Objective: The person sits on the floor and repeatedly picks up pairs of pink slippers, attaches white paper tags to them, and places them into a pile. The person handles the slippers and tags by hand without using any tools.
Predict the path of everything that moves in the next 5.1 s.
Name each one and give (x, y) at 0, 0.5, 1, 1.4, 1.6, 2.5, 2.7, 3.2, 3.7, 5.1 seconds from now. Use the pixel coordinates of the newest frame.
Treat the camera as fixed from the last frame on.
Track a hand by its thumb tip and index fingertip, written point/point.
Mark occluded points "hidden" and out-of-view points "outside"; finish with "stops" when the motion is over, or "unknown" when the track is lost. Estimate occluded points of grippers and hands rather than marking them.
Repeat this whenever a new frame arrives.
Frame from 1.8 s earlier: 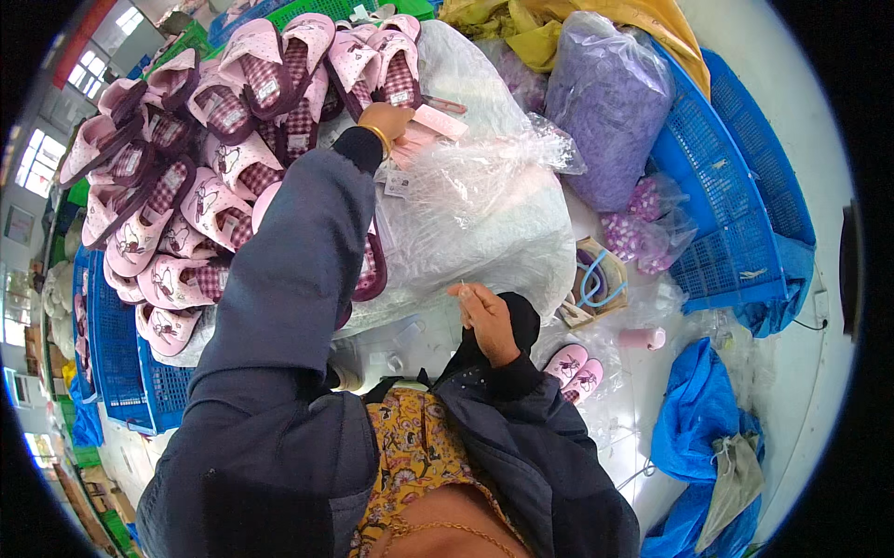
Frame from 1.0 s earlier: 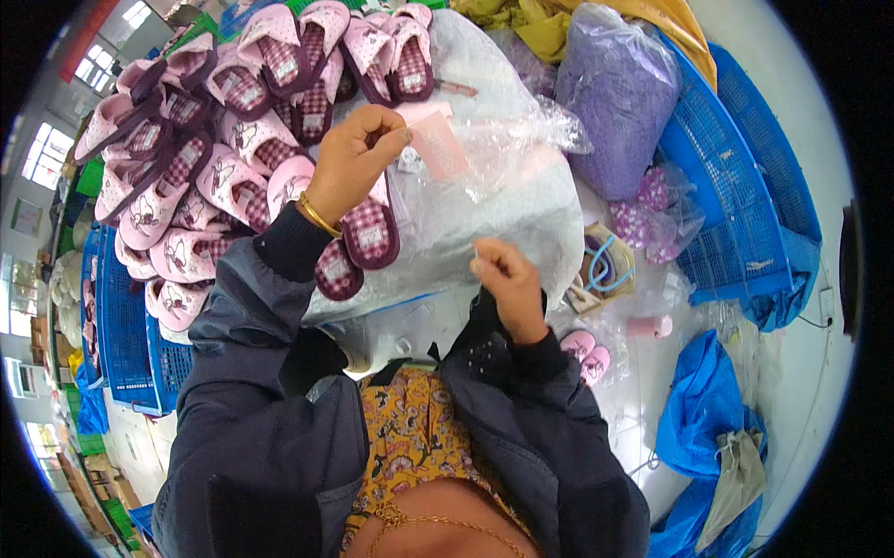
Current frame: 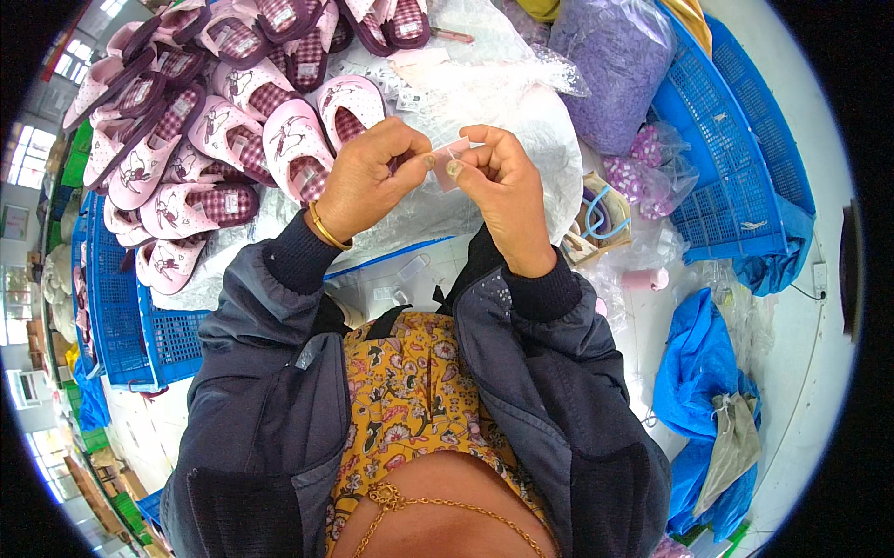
pair of pink slippers with plaid insoles: (327, 142) (327, 142) (327, 142) (327, 142) (332, 157) (433, 92) (431, 99) stops
pink paper hang tag with white back: (450, 163) (441, 194) (433, 221) (416, 271) (400, 253) (435, 252) (443, 252) (419, 276) (407, 268) hidden
white barcode tag: hidden hidden hidden hidden hidden hidden (332, 205) (332, 202) (323, 210) (341, 270)
thin clear plastic tag fastener: (451, 156) (450, 176) (430, 204) (420, 225) (420, 224) (452, 229) (452, 225) (427, 230) (404, 236) (343, 259)
left hand: (426, 163)/(423, 159) (426, 184)/(426, 177) (423, 209)/(420, 205) (392, 221)/(381, 211) (316, 187)/(307, 157) (415, 71)/(425, 59) (399, 100)/(415, 64) (329, 231)/(330, 207) (319, 239)/(318, 225) (348, 266)/(344, 254)
right hand: (453, 164)/(463, 136) (453, 177)/(459, 155) (440, 229)/(444, 207) (426, 235)/(425, 224) (424, 231)/(423, 222) (453, 229)/(452, 223) (453, 230)/(453, 223) (431, 237)/(431, 230) (405, 241)/(407, 235) (348, 260)/(345, 248)

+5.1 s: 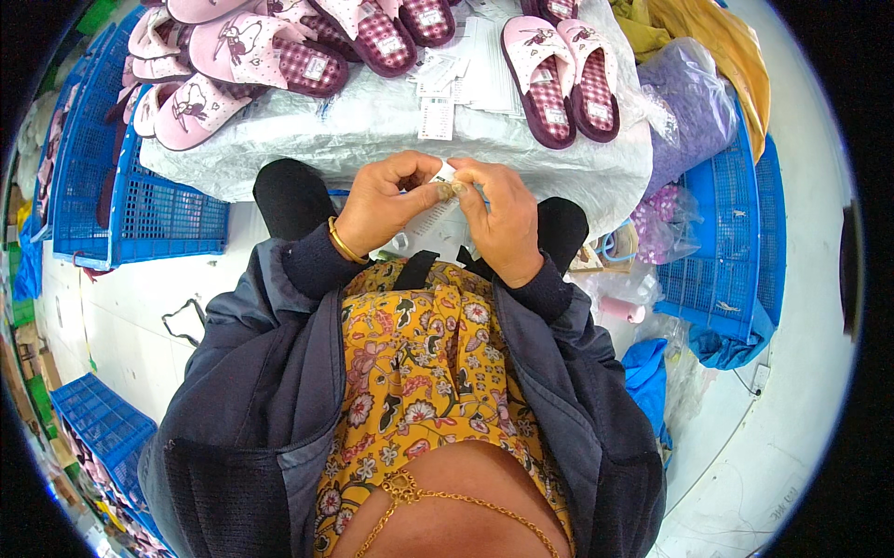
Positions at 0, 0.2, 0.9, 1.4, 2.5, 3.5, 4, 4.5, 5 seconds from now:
pink paper hang tag with white back: hidden hidden hidden hidden hidden hidden hidden (440, 196) (465, 222)
white barcode tag: (436, 193) (439, 191) (439, 196) (443, 188) (439, 213) (454, 179) (473, 166) (476, 180) (480, 194)
white printed care label: hidden hidden hidden hidden hidden (446, 77) (436, 146) (465, 161) (465, 135)
thin clear plastic tag fastener: (455, 183) (458, 184) (460, 181) (460, 187) (450, 196) (465, 194) (470, 133) (474, 144) (482, 153)
left hand: (446, 192)/(445, 178) (444, 187)/(439, 172) (441, 178)/(438, 173) (439, 190)/(439, 182) (443, 185)/(436, 188) (438, 73)/(436, 72) (446, 98)/(445, 97) (451, 123)/(471, 120) (439, 122)/(442, 112)
right hand: (459, 186)/(465, 173) (463, 189)/(469, 177) (463, 188)/(471, 168) (463, 194)/(463, 176) (456, 203)/(461, 191) (466, 195)/(469, 191) (475, 139)/(476, 136) (478, 145)/(471, 141) (484, 154)/(500, 123)

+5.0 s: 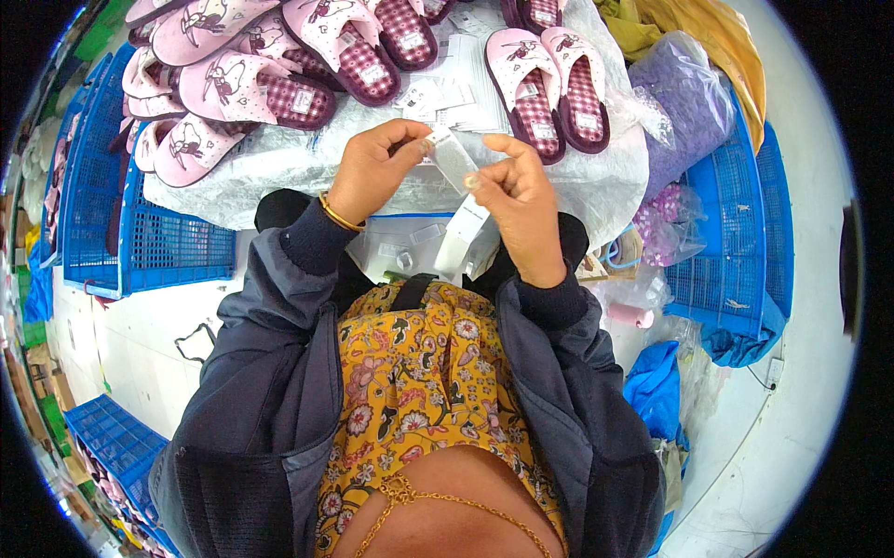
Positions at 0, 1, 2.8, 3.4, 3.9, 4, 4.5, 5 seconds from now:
pink paper hang tag with white back: (457, 247) (458, 237) (453, 219) (458, 211) (462, 220) (462, 227) (501, 249) (568, 200)
white barcode tag: (471, 218) (483, 253) hidden (456, 206) (458, 213) (453, 217) (501, 236) (581, 196)
white printed care label: (453, 159) (459, 165) (458, 200) (457, 206) (460, 214) (471, 227) (499, 225) (581, 196)
small white size tag: hidden hidden (421, 83) (459, 146) (457, 164) hidden hidden hidden
thin clear plastic tag fastener: (469, 177) (459, 171) (469, 181) (465, 152) (460, 170) (455, 176) (522, 174) (572, 92)
left hand: (426, 148)/(429, 137) (437, 169)/(443, 155) (417, 87)/(417, 79) (450, 149)/(447, 142) (447, 165)/(443, 168) (447, 168)/(443, 170) (506, 132)/(512, 123) (564, 82)/(566, 77)
right hand: (471, 178)/(486, 145) (461, 179)/(470, 152) (471, 183)/(470, 171) (469, 154)/(480, 136) (458, 179)/(462, 169) (458, 186)/(462, 173) (526, 176)/(526, 170) (576, 103)/(579, 95)

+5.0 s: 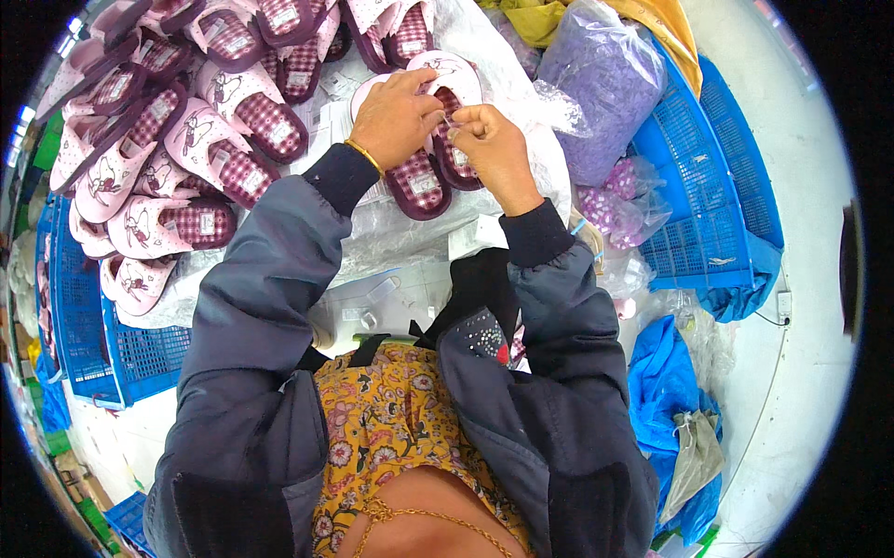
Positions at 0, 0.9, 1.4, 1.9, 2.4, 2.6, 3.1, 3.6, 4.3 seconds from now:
thin clear plastic tag fastener: (447, 123) (439, 129) (439, 130) (431, 121) (433, 148) (433, 139) hidden hidden (447, 135)
left hand: (435, 115)/(438, 108) (428, 124)/(438, 118) (423, 106)/(425, 100) (413, 121)/(419, 113) (403, 138)/(419, 128) (406, 139)/(422, 126) (409, 140)/(423, 130) (418, 140)/(424, 131) (393, 113)/(392, 108)
right hand: (454, 133)/(456, 122) (450, 135)/(458, 122) (444, 130)/(452, 120) (438, 130)/(436, 127) (439, 154)/(440, 135) (440, 157)/(438, 137) (441, 151)/(438, 134) (436, 145)/(437, 133) (490, 148)/(497, 132)

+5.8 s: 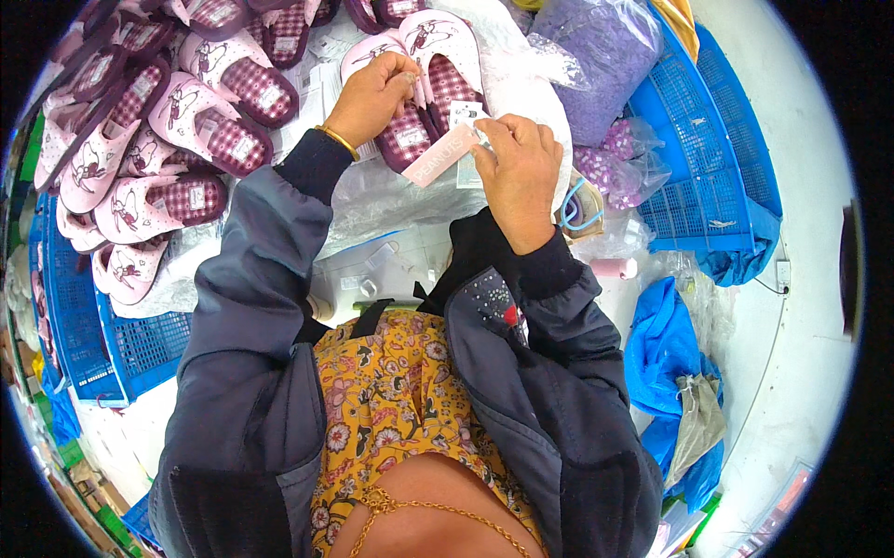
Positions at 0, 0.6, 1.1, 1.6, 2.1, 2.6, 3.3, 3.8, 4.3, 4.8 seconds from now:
pair of pink slippers with plaid insoles: (422, 91) (422, 91) (422, 91) (422, 91) (422, 91) (414, 84) (469, 109) hidden hidden hidden
pink paper hang tag with white back: (440, 156) (435, 160) (434, 147) (431, 152) (425, 155) (422, 142) (555, 182) hidden hidden hidden
left hand: (408, 79)/(416, 77) (415, 87)/(426, 85) (424, 103)/(434, 95) (425, 104)/(430, 98) (419, 104)/(427, 100) (359, 90)/(357, 88) (344, 150)/(345, 141) (343, 150)/(342, 142) (291, 336)/(317, 347) (151, 374)/(154, 378)
right hand: (479, 150)/(485, 126) (466, 138)/(472, 135) (444, 106)/(449, 100) (436, 112)/(438, 104) (433, 114)/(437, 109) (415, 98)/(429, 61) (507, 89)/(491, 64) outside (436, 318)/(426, 318) (663, 193)/(623, 225)

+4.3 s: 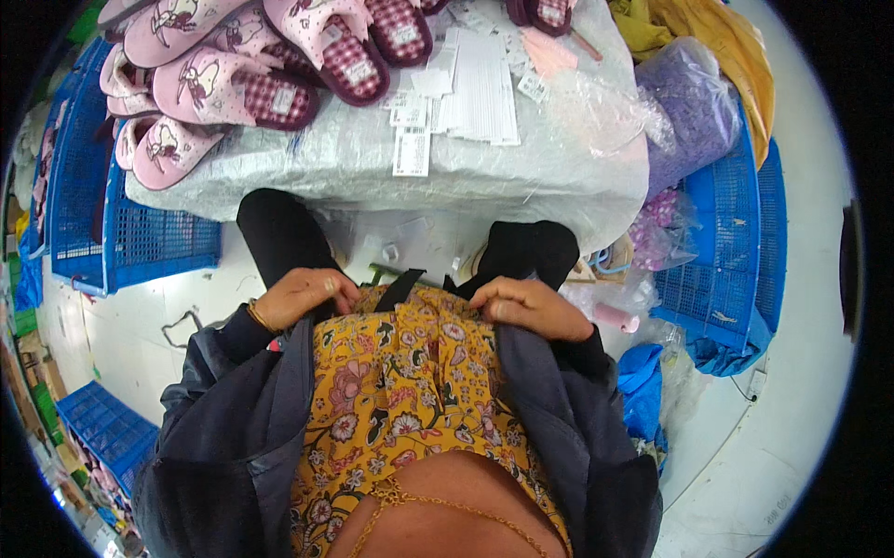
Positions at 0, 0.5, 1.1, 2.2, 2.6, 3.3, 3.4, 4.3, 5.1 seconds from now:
left hand: (335, 283)/(353, 302) (143, 271)/(144, 277) (182, 297)/(187, 301) (294, 125)/(302, 129) (289, 134)/(295, 136) (348, 194)/(351, 193) (360, 231)/(360, 223) (280, 330)/(281, 330) (394, 224)/(394, 216)
right hand: (494, 314)/(478, 309) (712, 280)/(676, 292) (700, 358)/(684, 341) (329, 250)/(320, 223) (320, 256)/(321, 233) (335, 253)/(340, 250) (340, 240)/(345, 239) (506, 233)/(501, 228) (612, 203)/(618, 198)

